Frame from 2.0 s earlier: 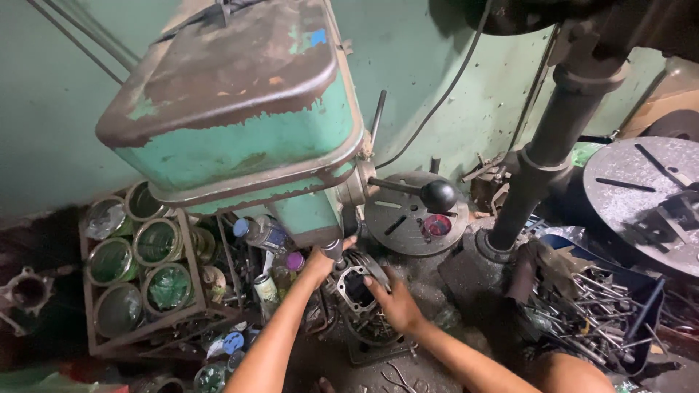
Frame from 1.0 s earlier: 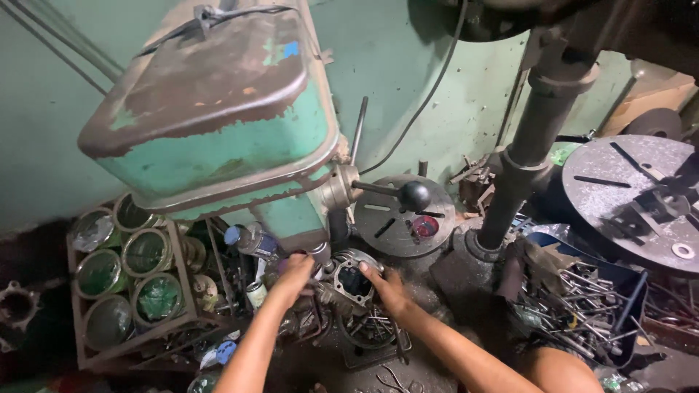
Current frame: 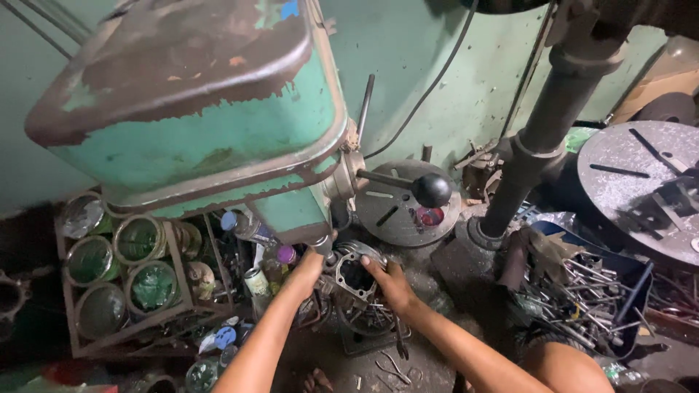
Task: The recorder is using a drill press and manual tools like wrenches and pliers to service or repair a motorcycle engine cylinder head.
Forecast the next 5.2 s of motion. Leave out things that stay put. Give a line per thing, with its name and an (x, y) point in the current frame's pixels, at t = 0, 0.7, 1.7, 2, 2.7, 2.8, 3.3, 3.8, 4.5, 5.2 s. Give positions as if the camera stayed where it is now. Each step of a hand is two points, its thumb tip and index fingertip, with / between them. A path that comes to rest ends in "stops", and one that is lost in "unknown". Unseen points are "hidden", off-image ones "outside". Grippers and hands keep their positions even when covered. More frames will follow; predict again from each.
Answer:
finned metal engine cylinder: (355, 275) (354, 275) (353, 275) (355, 276) (355, 277) (355, 279) (353, 279) (341, 277) (348, 286) (363, 284)
long steel combination wrench: (399, 333) (401, 335) (398, 338) (397, 336) (397, 339) (395, 342) (397, 342) (402, 349) hidden hidden
left hand: (332, 233)/(320, 229) (334, 233)/(321, 228) (315, 255)/(315, 262) (323, 236)/(331, 239) (326, 238)/(332, 237) (327, 236)/(334, 237) (324, 239)/(333, 242) (433, 281)/(419, 263) (434, 227)/(433, 220) (438, 227)/(427, 219)
right hand: (367, 259)/(369, 264) (367, 261)/(371, 261) (366, 260)/(369, 262) (367, 260)/(370, 260) (369, 265)/(369, 260) (369, 265)/(372, 263) (365, 267)/(367, 263) (367, 289)/(363, 266) (368, 274)/(372, 253) (375, 270)/(377, 248)

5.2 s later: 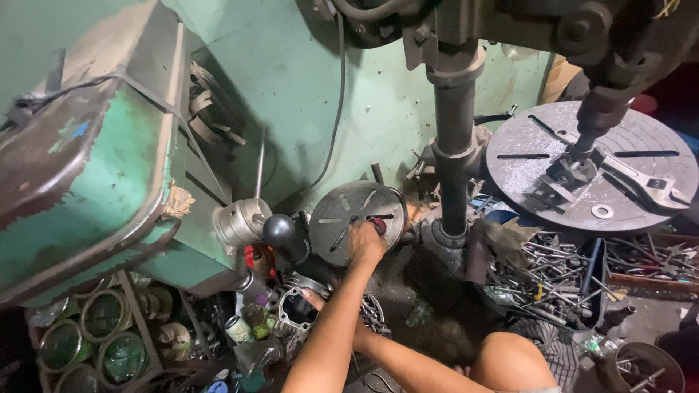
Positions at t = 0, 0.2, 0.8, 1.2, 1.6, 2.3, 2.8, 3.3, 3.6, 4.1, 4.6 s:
finned metal engine cylinder: (299, 307) (302, 305) (303, 296) (306, 302) (307, 302) (301, 306) (314, 302) stops
steel drill chuck: (251, 287) (251, 287) (251, 287) (251, 287) (251, 287) (251, 286) (264, 281) stops
left hand: (383, 237)/(372, 231) (384, 236)/(373, 230) (302, 331)/(299, 311) (274, 318)/(289, 314) (273, 322)/(293, 322) (257, 275)/(276, 275) (291, 267)/(299, 268) (292, 264)/(300, 267) stops
right hand: (304, 292)/(314, 269) (309, 302)/(318, 282) (311, 287)/(313, 289) (310, 289)/(312, 287) (309, 287)/(313, 284) (309, 289)/(312, 288) (322, 288)/(330, 286) stops

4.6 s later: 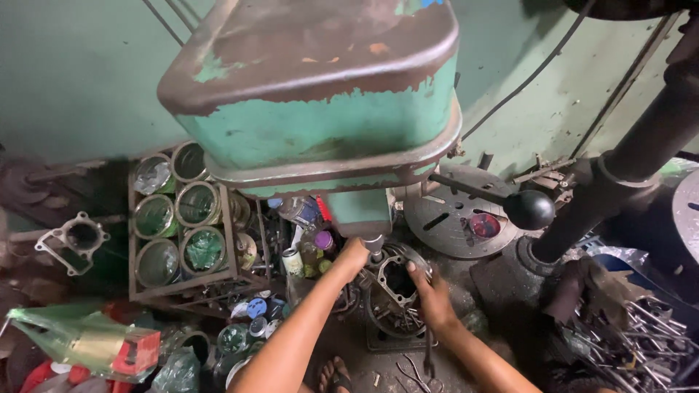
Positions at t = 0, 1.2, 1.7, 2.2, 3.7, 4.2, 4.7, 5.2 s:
left hand: (376, 228)/(380, 229) (374, 226)/(376, 226) (375, 227)/(364, 224) (374, 230)/(375, 226) (369, 226)/(357, 208) (317, 188)/(321, 186) (295, 114)/(298, 126) (325, 227)/(333, 234)

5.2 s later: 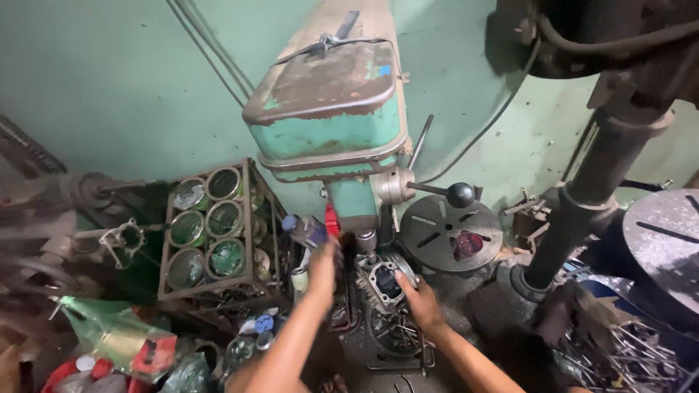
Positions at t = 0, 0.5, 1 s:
long steel combination wrench: (422, 351) (481, 298) (456, 279)
left hand: (331, 240)/(338, 249) (357, 264)/(381, 272) (356, 270)/(376, 271)
right hand: (400, 275)/(403, 276) (502, 237)/(477, 244) (491, 260)/(454, 271)

